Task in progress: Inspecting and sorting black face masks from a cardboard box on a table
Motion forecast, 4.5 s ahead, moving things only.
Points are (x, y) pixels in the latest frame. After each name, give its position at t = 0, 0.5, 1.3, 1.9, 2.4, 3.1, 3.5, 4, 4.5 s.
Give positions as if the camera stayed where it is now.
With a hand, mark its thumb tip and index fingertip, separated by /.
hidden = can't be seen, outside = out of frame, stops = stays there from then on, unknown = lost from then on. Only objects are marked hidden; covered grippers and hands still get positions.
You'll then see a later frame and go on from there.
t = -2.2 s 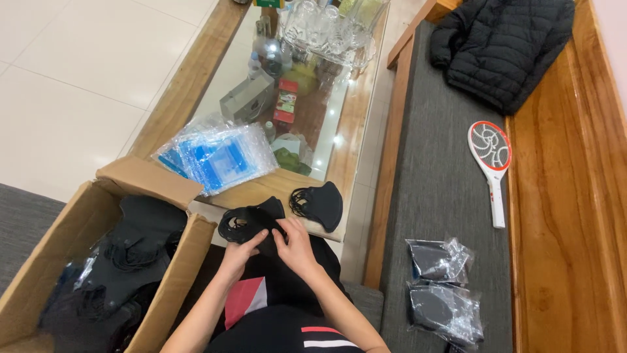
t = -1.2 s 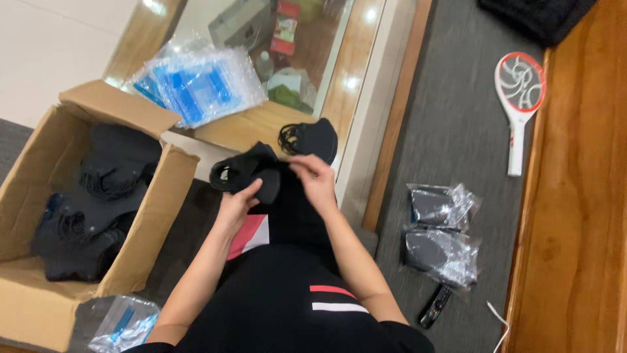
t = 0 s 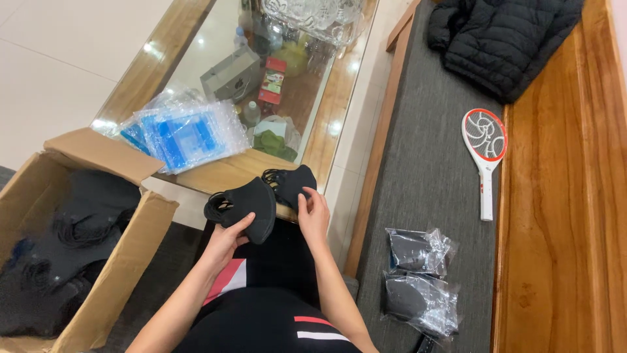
stack of black face masks: (243, 208) (244, 217) (234, 210) (222, 212) (218, 212) (234, 214) (242, 217) (235, 217) (233, 213)
black face mask: hidden hidden (244, 211) (282, 183) (291, 185) stops
left hand: (258, 210)/(241, 204) (263, 218)/(239, 210) (255, 210)/(237, 208) (239, 214)/(222, 210) (234, 213)/(214, 217) (249, 215)/(236, 213) (263, 218)/(243, 211) (259, 217)/(237, 213) (258, 220)/(236, 212)
right hand: (302, 195)/(304, 189) (268, 201)/(272, 188) (257, 218)/(258, 210) (292, 196)/(293, 192) (305, 196)/(305, 198) (304, 194)/(316, 185) (267, 205)/(269, 191) (258, 214)/(261, 210) (261, 216)/(263, 209)

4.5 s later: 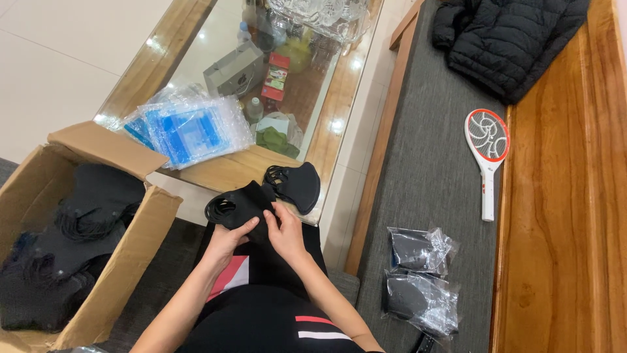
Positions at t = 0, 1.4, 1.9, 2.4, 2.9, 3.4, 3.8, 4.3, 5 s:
stack of black face masks: (238, 209) (229, 211) (233, 210) (245, 214) (246, 219) (234, 211) (238, 208) (222, 212) (228, 212)
black face mask: (250, 206) (292, 185) (292, 184) (294, 184) (294, 184) (294, 184) (294, 184) hidden hidden
black face mask: hidden hidden hidden hidden (255, 216) (245, 210) (250, 204) (287, 182) (292, 184)
left hand: (263, 216)/(241, 208) (249, 210)/(223, 210) (253, 209)/(224, 212) (265, 215)/(242, 210) (269, 221)/(248, 213) (258, 211)/(238, 203) (263, 220)/(244, 206) (239, 217)/(218, 210) (246, 216)/(228, 209)
right hand: (267, 212)/(268, 206) (306, 192)/(317, 188) (306, 191)/(313, 185) (273, 200)/(277, 184) (268, 204)/(271, 193) (258, 217)/(262, 208) (270, 211)/(268, 208) (296, 194)/(300, 193) (306, 194)/(317, 187)

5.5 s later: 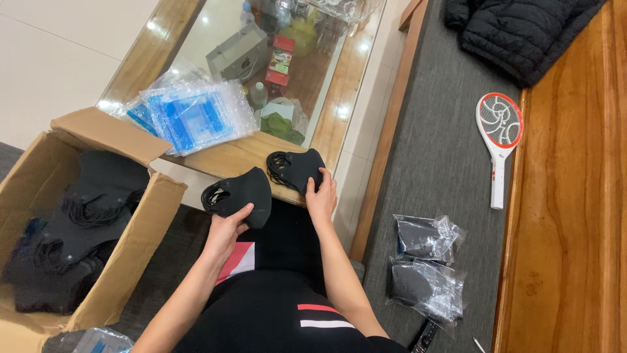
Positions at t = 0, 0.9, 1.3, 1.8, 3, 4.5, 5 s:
stack of black face masks: (240, 197) (257, 202) (256, 203) (241, 197) (235, 196) (242, 195) (249, 194)
black face mask: hidden hidden hidden (253, 199) (284, 173) (300, 171) (303, 170)
left hand: (255, 202)/(240, 194) (275, 207)/(259, 196) (273, 212)/(251, 198) (261, 203)/(246, 194) (249, 198)/(231, 192) (256, 198)/(241, 191) (261, 196)/(251, 190)
right hand: (312, 179)/(320, 170) (277, 192)/(282, 173) (277, 193)/(280, 177) (266, 204)/(265, 194) (298, 181)/(298, 183) (316, 177)/(318, 177) (281, 186)/(292, 170)

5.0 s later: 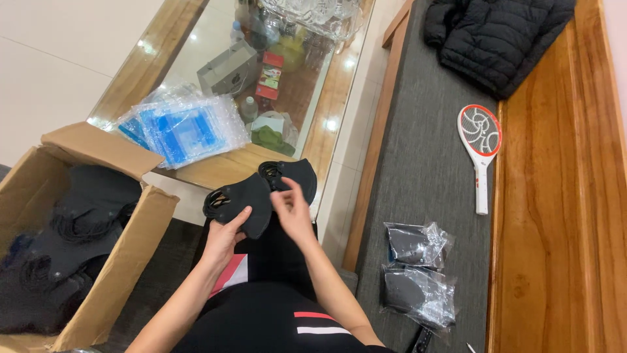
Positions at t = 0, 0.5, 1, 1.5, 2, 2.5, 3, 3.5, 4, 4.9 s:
stack of black face masks: (241, 204) (248, 208) (247, 214) (239, 205) (221, 203) (228, 205) (230, 208) (233, 209) (234, 207) (245, 210)
black face mask: hidden hidden (256, 213) (245, 207) (277, 179) (290, 181) stops
left hand: (254, 206)/(243, 201) (260, 219)/(249, 206) (263, 223)/(250, 208) (255, 214)/(239, 202) (235, 213)/(223, 207) (242, 212)/(230, 206) (245, 215)/(230, 207) (248, 217)/(236, 210) (247, 216)/(236, 208) (259, 223)/(249, 209)
right hand: (273, 195)/(283, 180) (272, 202)/(276, 181) (271, 199)/(272, 196) (262, 210)/(262, 205) (293, 189)/(293, 185) (305, 190)/(313, 184) (307, 183)/(315, 170) (318, 313)/(308, 296) (300, 339)/(300, 320) (269, 201)/(271, 181)

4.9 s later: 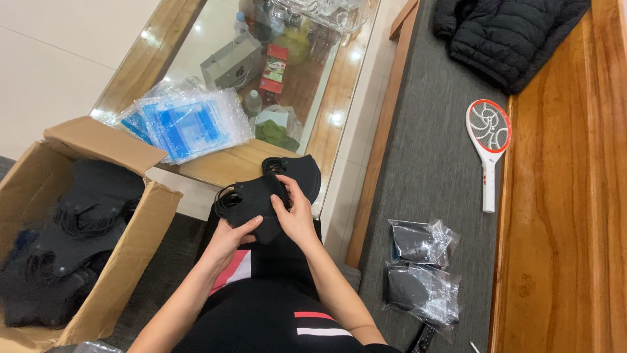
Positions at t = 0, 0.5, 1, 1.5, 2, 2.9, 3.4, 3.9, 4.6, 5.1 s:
stack of black face masks: (251, 204) (239, 202) (235, 197) (224, 199) (231, 200) (253, 203) (253, 212) (239, 200) (218, 199) (231, 200)
black face mask: hidden (250, 199) (245, 206) (295, 176) (295, 175) (298, 174) (298, 174) (298, 174) hidden hidden
black face mask: hidden hidden hidden hidden hidden hidden (262, 209) (249, 200) (284, 172) (295, 176)
left hand: (265, 217)/(254, 203) (258, 212)/(245, 201) (250, 207)/(237, 199) (237, 205)/(228, 201) (244, 205)/(233, 198) (265, 212)/(256, 201) (268, 221)/(257, 209) (258, 206)/(244, 197) (232, 208)/(219, 203) (245, 208)/(231, 202)
right hand: (274, 196)/(277, 175) (267, 202)/(268, 195) (270, 204)/(267, 201) (312, 190)/(319, 181) (306, 195)/(321, 179) (270, 201)/(278, 175) (277, 196)/(279, 188) (266, 207)/(268, 202) (303, 184)/(302, 181) (312, 187)/(318, 180)

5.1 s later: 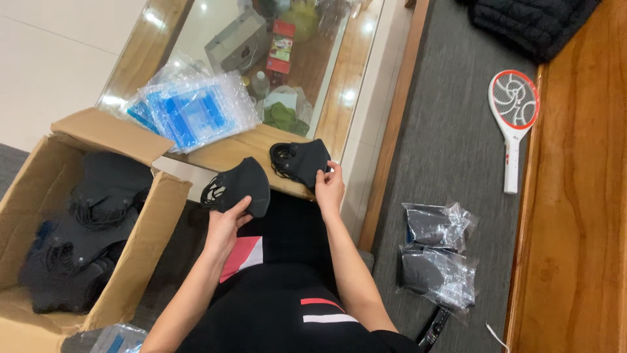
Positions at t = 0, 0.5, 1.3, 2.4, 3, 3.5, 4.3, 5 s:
stack of black face masks: (239, 188) (241, 189) (258, 197) (245, 189) (238, 192) (238, 191) (246, 191) (267, 200)
black face mask: hidden hidden hidden (256, 187) (274, 174) (305, 164) stops
left hand: (253, 196)/(239, 189) (253, 194)/(242, 188) (272, 209)/(263, 196) (263, 198)/(254, 192) (252, 200)/(243, 194) (249, 199)/(240, 195) (260, 195)/(248, 191) (277, 211)/(271, 202)
right hand: (321, 172)/(327, 164) (319, 173)/(325, 161) (279, 192)/(283, 167) (273, 200)/(274, 194) (293, 186)/(298, 179) (320, 179)/(323, 174) (310, 175)/(314, 165) (289, 187)/(294, 165)

